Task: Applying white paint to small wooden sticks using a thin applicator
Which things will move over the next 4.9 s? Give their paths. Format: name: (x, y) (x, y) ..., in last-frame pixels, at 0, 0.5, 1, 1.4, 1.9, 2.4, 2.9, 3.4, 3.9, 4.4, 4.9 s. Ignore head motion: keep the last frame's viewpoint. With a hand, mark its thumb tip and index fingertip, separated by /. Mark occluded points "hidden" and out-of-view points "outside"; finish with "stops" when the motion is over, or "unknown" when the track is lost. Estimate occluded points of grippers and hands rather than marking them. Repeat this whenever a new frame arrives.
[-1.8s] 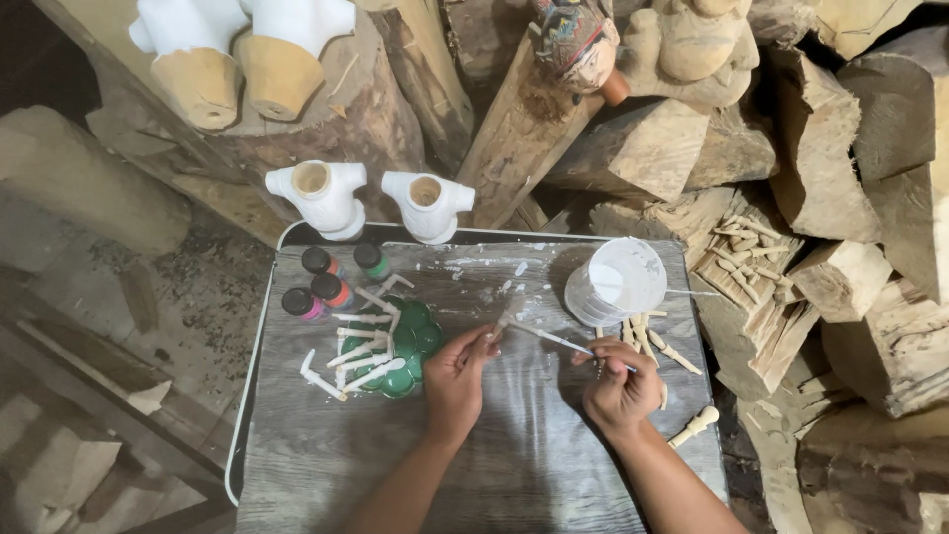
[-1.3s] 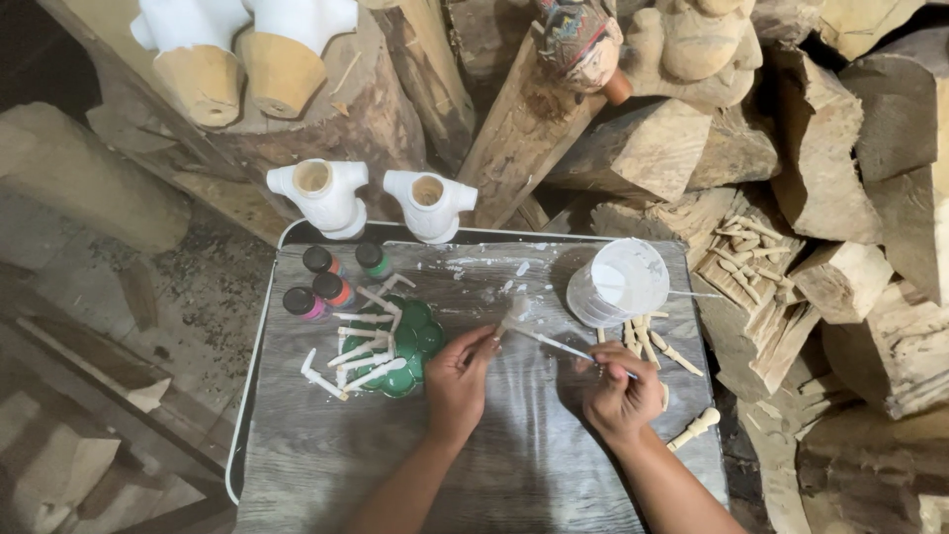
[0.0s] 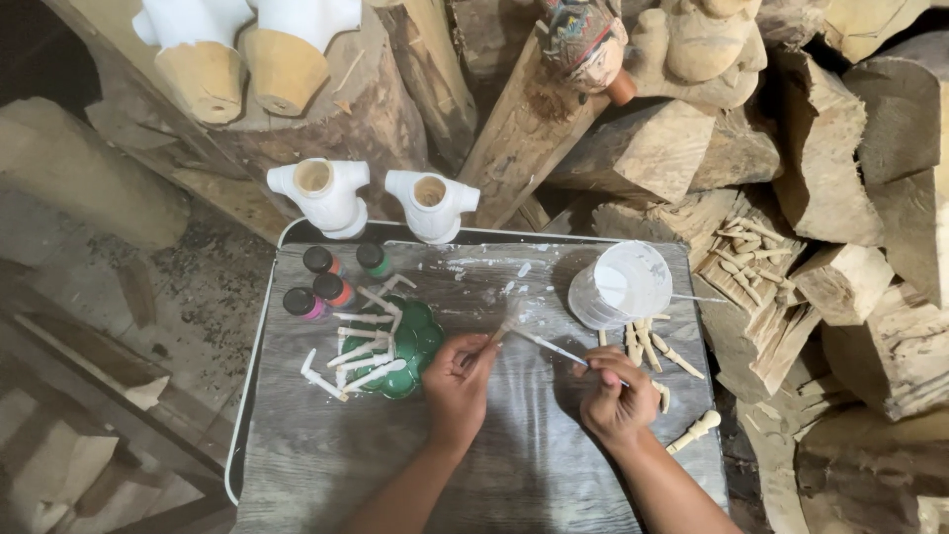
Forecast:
left hand: (497, 349)/(488, 341) (498, 352)/(477, 346) (499, 352)/(474, 349) (497, 351)/(471, 347) (499, 353)/(474, 344) (500, 353)/(478, 353) (502, 357)/(482, 357) (499, 357)/(480, 362) (502, 357)/(484, 363) stops
right hand: (610, 378)/(597, 369) (621, 384)/(608, 374) (604, 383)/(592, 369) (613, 382)/(602, 370) (603, 392)/(594, 382) (621, 388)/(610, 376) (605, 390)/(595, 385) (619, 396)/(604, 384) (607, 387)/(594, 375) (599, 390)/(586, 384) (624, 388)/(613, 376)

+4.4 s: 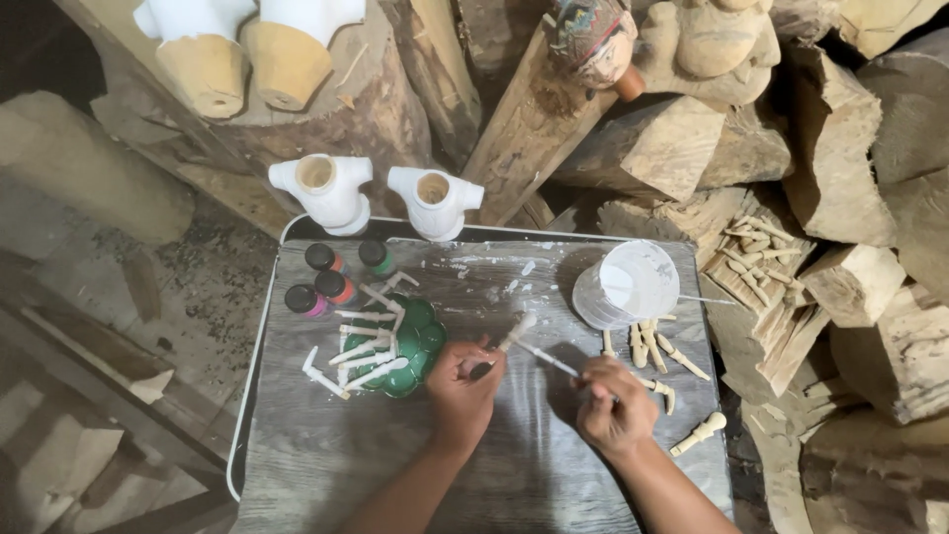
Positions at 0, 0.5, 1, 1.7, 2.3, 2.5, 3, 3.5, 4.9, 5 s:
left hand: (501, 358)/(486, 362) (510, 356)/(490, 359) (505, 351)/(498, 336) stops
right hand: (602, 392)/(589, 385) (628, 390)/(617, 378) (635, 383)/(622, 373) (623, 385)/(609, 375) (615, 380)/(603, 374) (619, 395)/(606, 382) (591, 404)/(582, 390) (609, 392)/(600, 379) (614, 397)/(602, 384) (614, 383)/(603, 373)

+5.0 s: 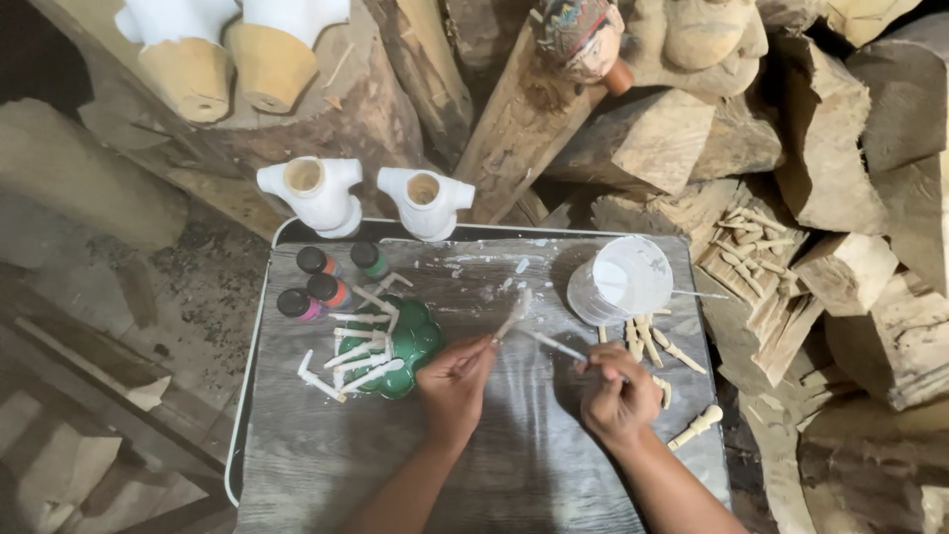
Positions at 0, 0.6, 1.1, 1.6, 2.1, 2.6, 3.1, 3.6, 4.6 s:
thin white paintbrush: (568, 350) (578, 346) (563, 354) (577, 358) (573, 343) (570, 351) (573, 352) (549, 361) (547, 367)
left hand: (494, 351)/(491, 340) (494, 346)/(494, 337) (497, 351)/(494, 337) (502, 353)/(498, 337) (501, 353)/(498, 342) (498, 354)/(496, 345) (500, 351)/(498, 343) (494, 348)/(496, 346) (491, 347)/(459, 348)
right hand: (609, 380)/(598, 370) (619, 362)/(606, 356) (612, 373)/(598, 367) (622, 381)/(609, 373) (626, 366)/(614, 361) (610, 372)/(599, 365) (626, 378)/(614, 370) (594, 393)/(582, 381) (593, 404)/(583, 391)

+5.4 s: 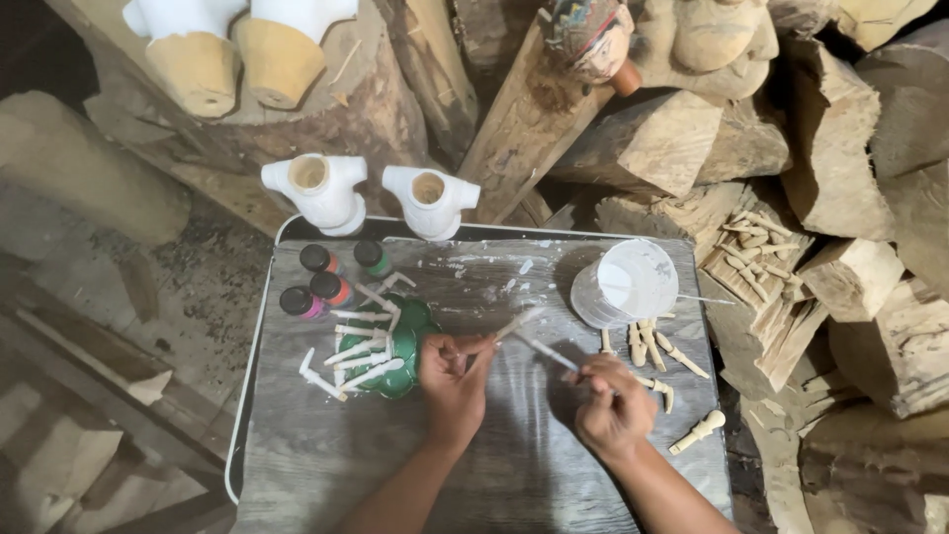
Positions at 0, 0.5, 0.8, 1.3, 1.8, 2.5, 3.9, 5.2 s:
thin white paintbrush: (558, 357) (568, 353) (576, 351) (576, 343) (566, 351) (570, 356) (587, 347) (667, 302)
right hand: (598, 389)/(588, 378) (613, 383)/(601, 371) (624, 369)/(612, 364) (622, 348)/(612, 349) (614, 361)/(603, 357) (611, 385)/(603, 374) (634, 387)/(625, 376) (705, 306)/(684, 307)

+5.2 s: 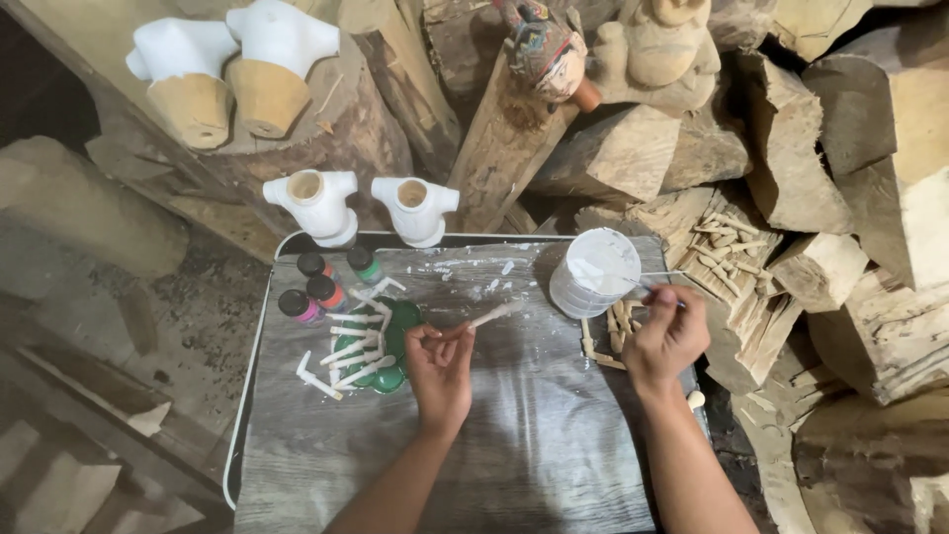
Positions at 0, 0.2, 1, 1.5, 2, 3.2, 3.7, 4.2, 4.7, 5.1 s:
thin white paintbrush: (636, 285) (629, 280) (638, 277) (637, 270) (637, 269) (673, 290) (553, 330) (543, 340) (559, 332) (541, 339)
left hand: (473, 332)/(440, 335) (476, 332)/(441, 333) (482, 338)/(445, 346) (483, 338)/(448, 347) (481, 340)/(448, 348) (488, 344)/(446, 348) (486, 337)/(446, 339) stops
right hand: (671, 285)/(653, 289) (654, 278)/(640, 281) (667, 281)/(653, 276) (663, 285)/(650, 277) (664, 286)/(651, 278) (755, 330)/(729, 319) (600, 328)/(589, 333) (585, 348)/(573, 349) (596, 347)/(584, 342) (582, 353)/(569, 348)

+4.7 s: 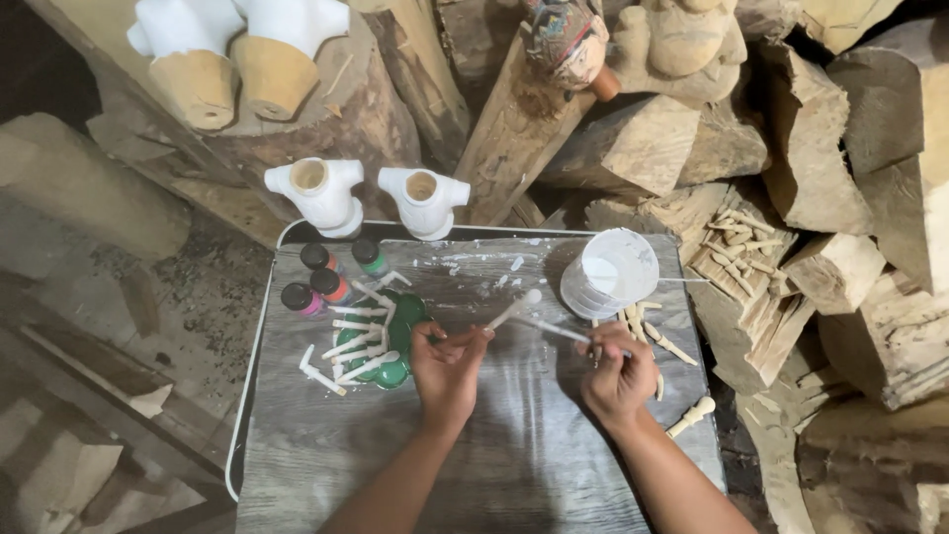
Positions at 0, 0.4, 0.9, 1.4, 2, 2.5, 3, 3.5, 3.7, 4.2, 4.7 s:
thin white paintbrush: (569, 334) (551, 341) (565, 331) (567, 331) (562, 337) (577, 333) (584, 316) (582, 330) (586, 327) (585, 318) (568, 335)
left hand: (492, 335)/(447, 336) (494, 335)/(449, 339) (494, 337)/(455, 345) (497, 340)/(460, 352) (493, 341)/(456, 353) (494, 339)/(451, 349) (492, 340)/(450, 348) (484, 340)/(446, 351) (484, 338)/(445, 349) (489, 345)/(460, 359) (494, 348)/(463, 363)
right hand: (608, 350)/(594, 345) (594, 357)/(579, 351) (607, 342)/(594, 338) (593, 343)/(583, 340) (594, 351)/(583, 348) (628, 357)/(610, 351) (631, 339)/(618, 336) (622, 353)/(611, 349) (636, 355)/(624, 352) (637, 342)/(629, 341) (616, 352)/(605, 351)

